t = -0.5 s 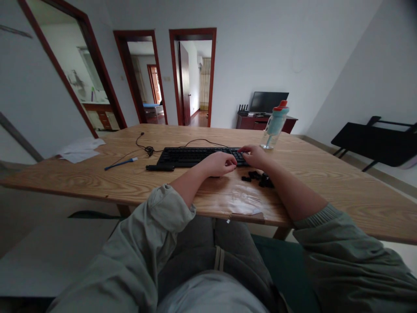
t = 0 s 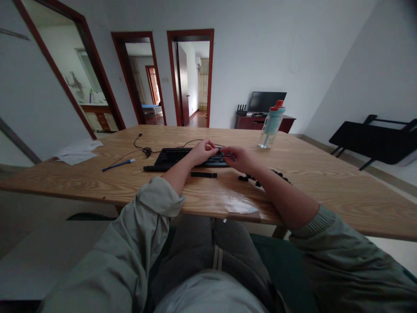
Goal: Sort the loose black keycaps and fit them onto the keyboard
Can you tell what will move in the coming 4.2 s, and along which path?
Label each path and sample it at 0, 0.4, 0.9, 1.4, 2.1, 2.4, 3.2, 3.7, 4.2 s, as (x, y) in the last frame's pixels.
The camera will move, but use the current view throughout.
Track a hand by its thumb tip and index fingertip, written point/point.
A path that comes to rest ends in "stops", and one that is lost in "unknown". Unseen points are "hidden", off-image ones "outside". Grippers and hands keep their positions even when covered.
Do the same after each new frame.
small black keycap: (220, 153) (221, 155) (223, 168) (220, 175) stops
small black keycap: hidden hidden hidden hidden hidden (239, 177) (229, 175) (228, 175) (226, 173)
left hand: (218, 151)/(214, 150) (221, 154)/(216, 152) (214, 150)/(211, 152) (201, 152)/(198, 154) (202, 152)/(199, 155) (202, 153)/(199, 155) stops
right hand: (225, 159)/(219, 152) (223, 159)/(218, 154) (223, 173)/(223, 170) (222, 176)/(221, 176) (239, 177)/(236, 173) (238, 180)/(237, 178) (229, 173)/(228, 176) (231, 178)/(229, 177) (230, 175)/(224, 173)

